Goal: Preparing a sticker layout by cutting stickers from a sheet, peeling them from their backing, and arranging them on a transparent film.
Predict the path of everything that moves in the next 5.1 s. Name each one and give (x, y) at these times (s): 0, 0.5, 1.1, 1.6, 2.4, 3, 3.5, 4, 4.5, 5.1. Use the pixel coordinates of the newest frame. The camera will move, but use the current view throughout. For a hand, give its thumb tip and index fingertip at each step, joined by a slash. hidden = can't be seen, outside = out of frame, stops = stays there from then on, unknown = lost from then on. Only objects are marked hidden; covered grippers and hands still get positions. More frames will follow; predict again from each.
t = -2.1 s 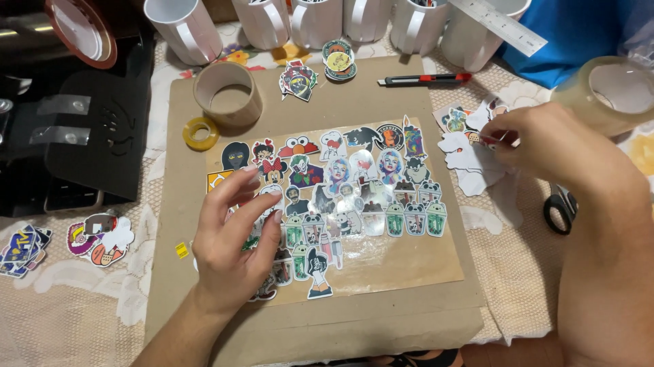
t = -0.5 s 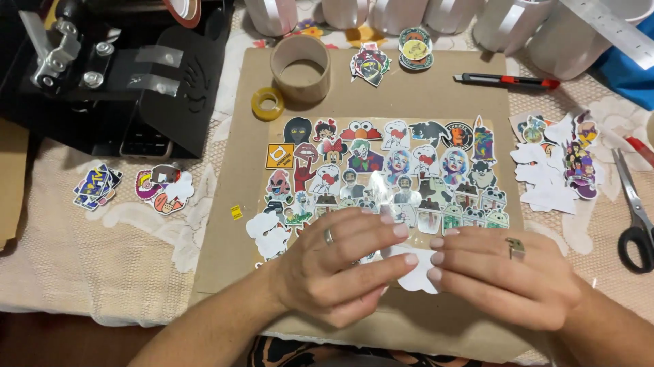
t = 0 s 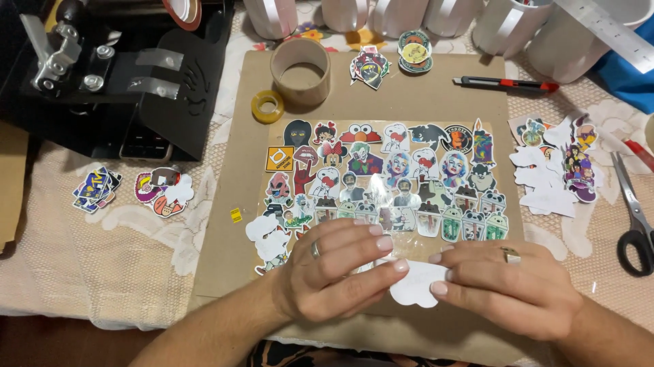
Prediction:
red Elmo sticker: (417, 282) (417, 281) (417, 284) (414, 276) (415, 278) (350, 280) (339, 277) stops
left hand: (391, 280)/(400, 265) (396, 278)/(408, 272) (402, 283)/(410, 276) (380, 275)/(392, 253) (387, 273)/(391, 276) (335, 271)/(335, 274) (292, 284)/(293, 261) (339, 332)/(317, 269) (356, 349)/(332, 274) (361, 356)/(343, 270)
right hand: (447, 293)/(437, 280) (446, 296)/(430, 284) (440, 290)/(422, 282) (445, 281)/(428, 279) (428, 306)/(421, 286) (372, 294)/(367, 267) (354, 273)/(354, 261) (356, 274)/(355, 257) (357, 275)/(355, 255) (374, 303)/(370, 278)

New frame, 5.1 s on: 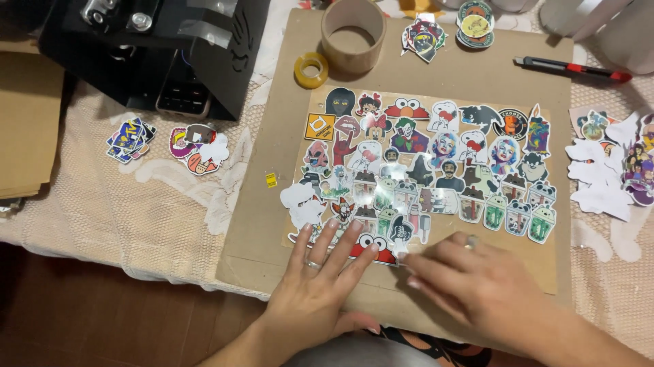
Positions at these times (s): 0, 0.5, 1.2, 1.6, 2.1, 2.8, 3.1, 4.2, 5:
red Elmo sticker: (373, 250) (377, 249) (391, 257) (404, 265) stops
black-handled scissors: outside outside outside outside outside outside (599, 322) outside outside
small piece of clear tape: hidden hidden (416, 264) (414, 266) (450, 281) (401, 233) (461, 250) (411, 230) (367, 222)
left hand: (385, 330)/(375, 246) (387, 317)/(374, 243) (342, 323)/(384, 231) (388, 281)/(395, 219) (438, 276)/(445, 268) (393, 237)/(400, 229) (447, 257)/(451, 243) (401, 231)/(409, 220) (357, 223)/(364, 214)
right hand: (409, 281)/(406, 256) (384, 284)/(386, 259) (423, 264)/(407, 252) (428, 272)/(424, 264) (465, 295)/(452, 279) outside (565, 334)/(592, 296) outside (644, 213)/(639, 192)

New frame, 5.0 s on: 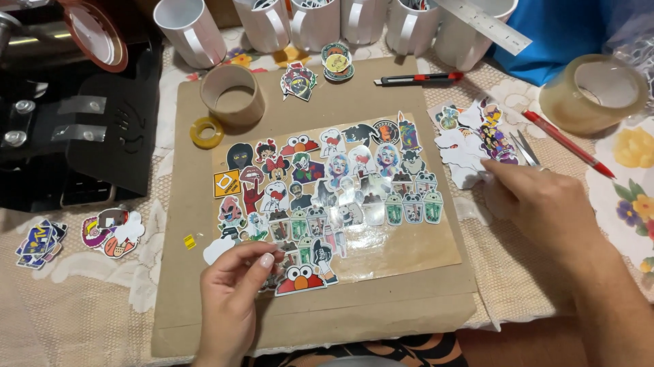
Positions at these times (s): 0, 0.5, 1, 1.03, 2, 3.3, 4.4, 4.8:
red Elmo sticker: (467, 177) (427, 301) (401, 358) (402, 358) (377, 349) (351, 252) (369, 264) (461, 226)
small piece of clear tape: (279, 255) (374, 282) hidden hidden hidden hidden hidden hidden
left hand: (269, 259)/(275, 249) (378, 341)/(358, 282) (364, 347)/(386, 346) (362, 346)/(385, 347) (365, 358)/(373, 355) (310, 271)/(307, 265) (349, 310)/(329, 273) (348, 310)/(333, 275)
right hand: (497, 180)/(487, 164) (436, 303)/(440, 290) (417, 329)/(404, 341) (418, 329)/(403, 342) (430, 337)/(400, 335) (368, 255)/(370, 255) (379, 245)/(374, 231) (480, 212)/(471, 193)

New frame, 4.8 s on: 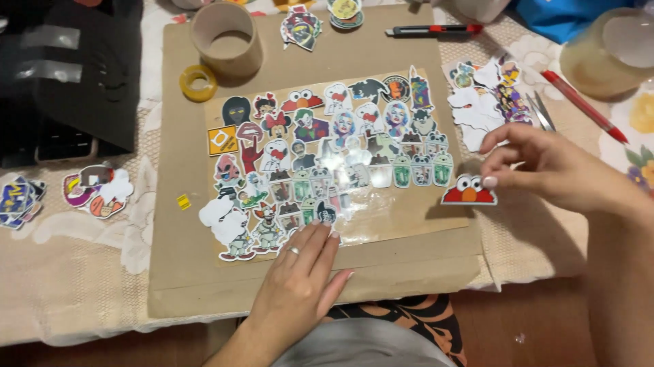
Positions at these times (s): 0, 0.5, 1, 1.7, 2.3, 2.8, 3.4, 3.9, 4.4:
red Elmo sticker: (469, 192) (447, 217) (450, 216) (441, 216) (419, 229) stops
strip of clear tape: (49, 71) (49, 71) (49, 71) (49, 71) (49, 71) (49, 71) (20, 54) (306, 152) (323, 156)
left hand: (353, 273)/(338, 238) (454, 310)/(439, 230) (454, 314)/(440, 225) (453, 304)/(436, 225) (396, 265)/(378, 259) (33, 101)/(44, 101) (51, 67)/(47, 72) (278, 156)/(287, 161) (285, 164)/(287, 172)
right hand: (491, 177)/(482, 157) (452, 203)/(447, 183) (453, 204)/(447, 189) (448, 212)/(446, 190) (457, 193)/(461, 170) (439, 180)/(442, 164) (424, 192)/(416, 175) (327, 152)/(317, 141) (345, 145)/(347, 151)

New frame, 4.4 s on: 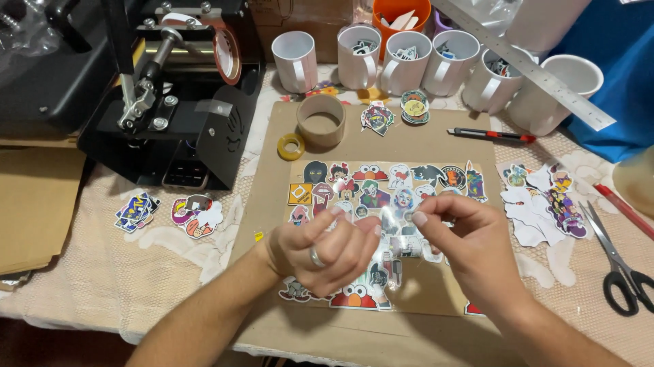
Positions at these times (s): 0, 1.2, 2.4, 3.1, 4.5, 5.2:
strip of clear tape: (396, 221) (393, 246) (390, 249) (390, 242) (388, 242) (393, 244)
left hand: (376, 223)/(377, 229) (359, 259)/(367, 250) (353, 267)/(369, 252) (363, 234)/(361, 238) (367, 235)/(373, 205) (373, 239)/(382, 230)
right hand: (417, 216)/(417, 222) (416, 245)/(420, 249) (410, 249)/(410, 243) (409, 241)/(406, 236) stops

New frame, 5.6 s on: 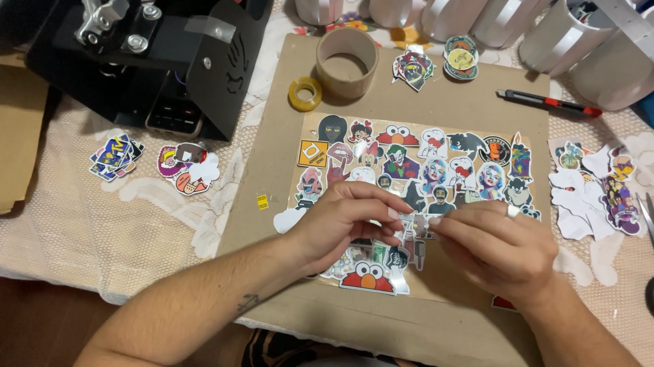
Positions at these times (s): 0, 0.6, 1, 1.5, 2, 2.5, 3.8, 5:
black-handled scissors: (649, 222) (649, 222) (649, 222) (649, 222) (649, 222) (649, 222) (649, 222) outside
strip of clear tape: (417, 224) (417, 220) (416, 222) (414, 223) (413, 220) (428, 222) (422, 228) (401, 224)
left hand: (395, 216)/(409, 211) (399, 218)/(408, 205) (395, 216)/(407, 208) (394, 218)/(406, 210) (396, 218)/(406, 213) (392, 208)/(417, 195) (416, 229)/(421, 220) (398, 221)/(403, 214)
right hand: (442, 231)/(438, 224) (435, 222)/(437, 211) (434, 221)/(432, 210) (433, 228)/(428, 221) (449, 228)/(427, 225) (447, 233)/(444, 226) (434, 234)/(426, 220) outside

